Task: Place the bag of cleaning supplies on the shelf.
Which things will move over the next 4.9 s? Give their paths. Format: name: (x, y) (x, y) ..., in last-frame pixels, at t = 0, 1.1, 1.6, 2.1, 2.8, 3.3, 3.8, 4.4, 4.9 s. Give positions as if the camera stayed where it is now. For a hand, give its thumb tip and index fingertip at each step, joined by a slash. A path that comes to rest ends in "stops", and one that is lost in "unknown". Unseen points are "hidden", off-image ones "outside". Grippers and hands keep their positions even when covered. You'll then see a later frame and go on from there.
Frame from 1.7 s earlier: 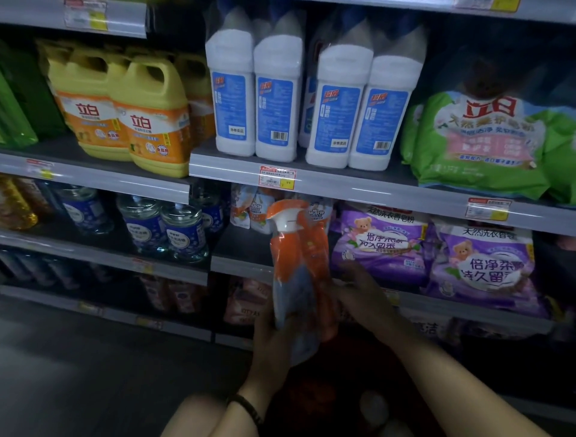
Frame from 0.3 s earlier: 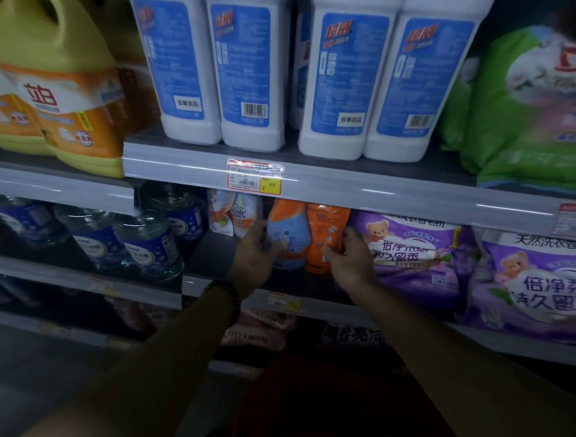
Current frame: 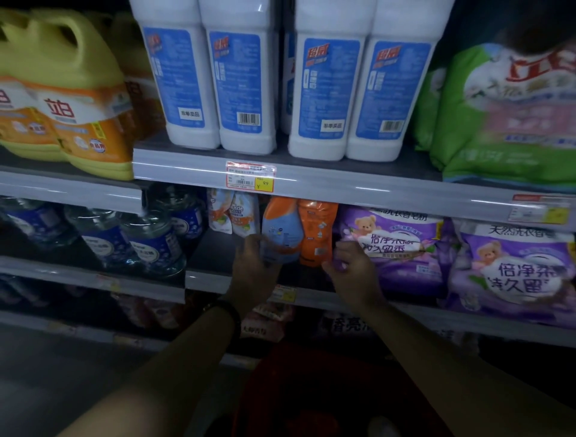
orange and blue spray cleaner pack with refill pouch: (313, 423) hidden (307, 436) (322, 407) (337, 384) (340, 343) (265, 329) (234, 295) (215, 239)

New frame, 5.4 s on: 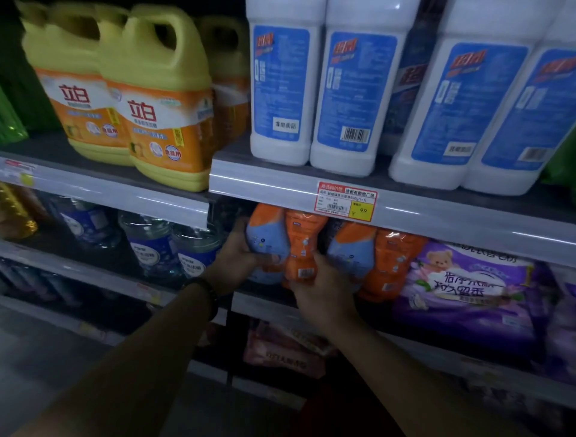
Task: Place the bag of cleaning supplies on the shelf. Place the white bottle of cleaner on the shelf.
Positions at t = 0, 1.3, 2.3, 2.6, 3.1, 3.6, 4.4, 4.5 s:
orange and blue spray cleaner pack with refill pouch: (284, 245) (297, 248) (297, 248) (297, 248) (297, 248) (297, 248) hidden hidden
left hand: (271, 265)/(260, 234) (397, 427)/(386, 406) outside outside outside outside unknown
right hand: (292, 274)/(298, 252) (443, 433)/(441, 420) outside outside outside unknown

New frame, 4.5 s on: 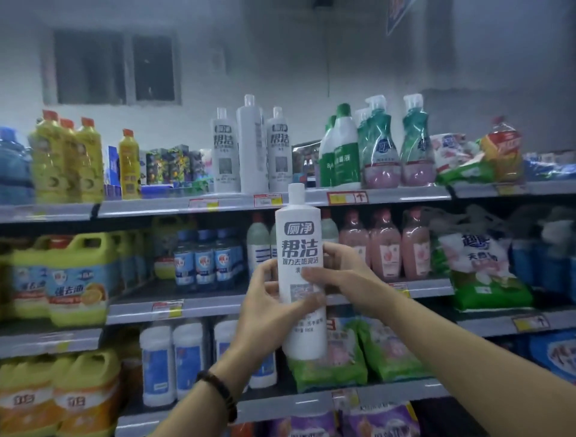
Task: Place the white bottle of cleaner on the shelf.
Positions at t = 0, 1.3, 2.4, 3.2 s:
white cleaner bottle: (301, 278) (284, 142) (284, 151) (284, 151)
left hand: (323, 299)/(293, 263) (296, 167)/(286, 166) (282, 197)/(282, 179) (301, 301)/(301, 294)
right hand: (304, 273)/(300, 259) (268, 146)/(287, 133) (261, 155)/(296, 147) (285, 259)/(293, 257)

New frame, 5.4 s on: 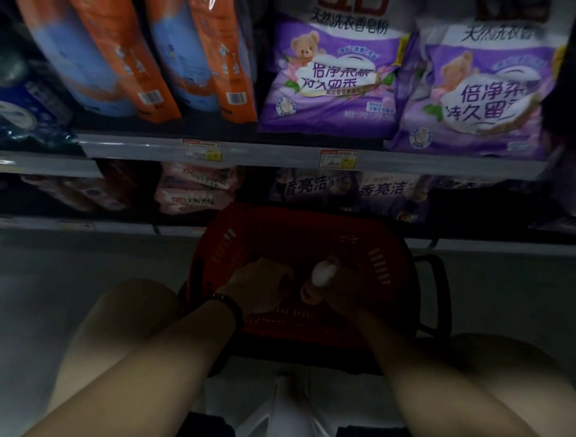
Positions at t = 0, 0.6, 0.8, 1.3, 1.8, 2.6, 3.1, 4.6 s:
white cleaner bottle: hidden (319, 291) (337, 286) hidden hidden hidden hidden hidden
left hand: (290, 284)/(290, 277) (316, 339)/(310, 267) (347, 327)/(335, 254) unknown

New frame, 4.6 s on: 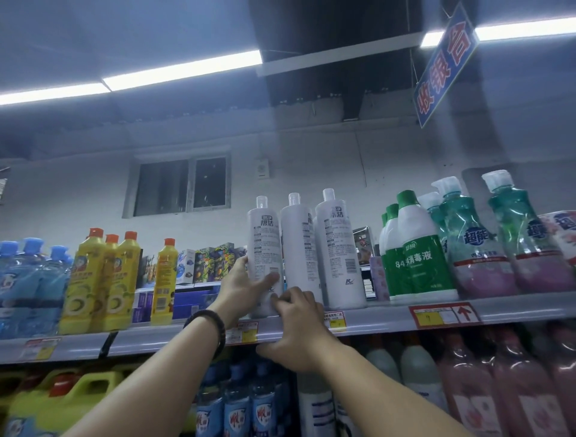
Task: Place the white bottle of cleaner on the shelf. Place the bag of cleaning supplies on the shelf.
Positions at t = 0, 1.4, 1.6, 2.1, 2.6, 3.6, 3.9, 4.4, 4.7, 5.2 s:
left hand: (277, 275)/(260, 262) outside outside outside outside outside outside outside outside outside
right hand: (257, 344)/(271, 303) outside outside outside outside outside outside outside outside outside

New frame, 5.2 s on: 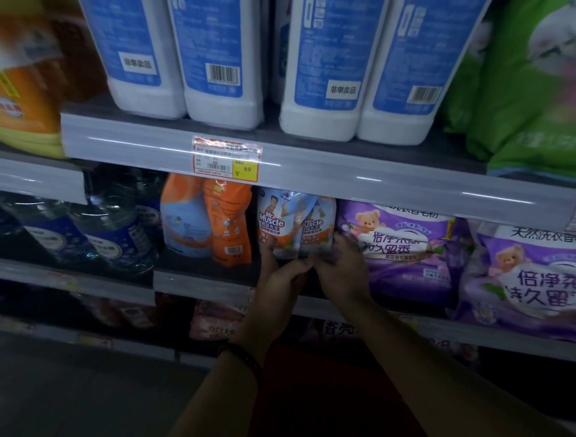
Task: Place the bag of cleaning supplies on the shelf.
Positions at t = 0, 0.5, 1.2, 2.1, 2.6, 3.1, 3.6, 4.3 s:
orange and blue spray cleaner pack with refill pouch: (207, 219) (208, 219) (210, 226) (186, 258) (215, 263) (214, 230) (202, 213) (209, 213)
left hand: (314, 263)/(296, 231) (216, 254)/(193, 243) (204, 240)/(189, 225) (161, 309)/(190, 297) (176, 293)/(184, 282) (184, 248)/(179, 221) (183, 233)/(171, 207) (203, 230)/(177, 200)
right hand: (311, 249)/(317, 236) (255, 265)/(262, 250) (211, 244)/(213, 214) (156, 329)/(210, 261) (208, 289)/(218, 267) (219, 248)/(234, 227) (222, 237)/(231, 221) (219, 260)/(225, 237)

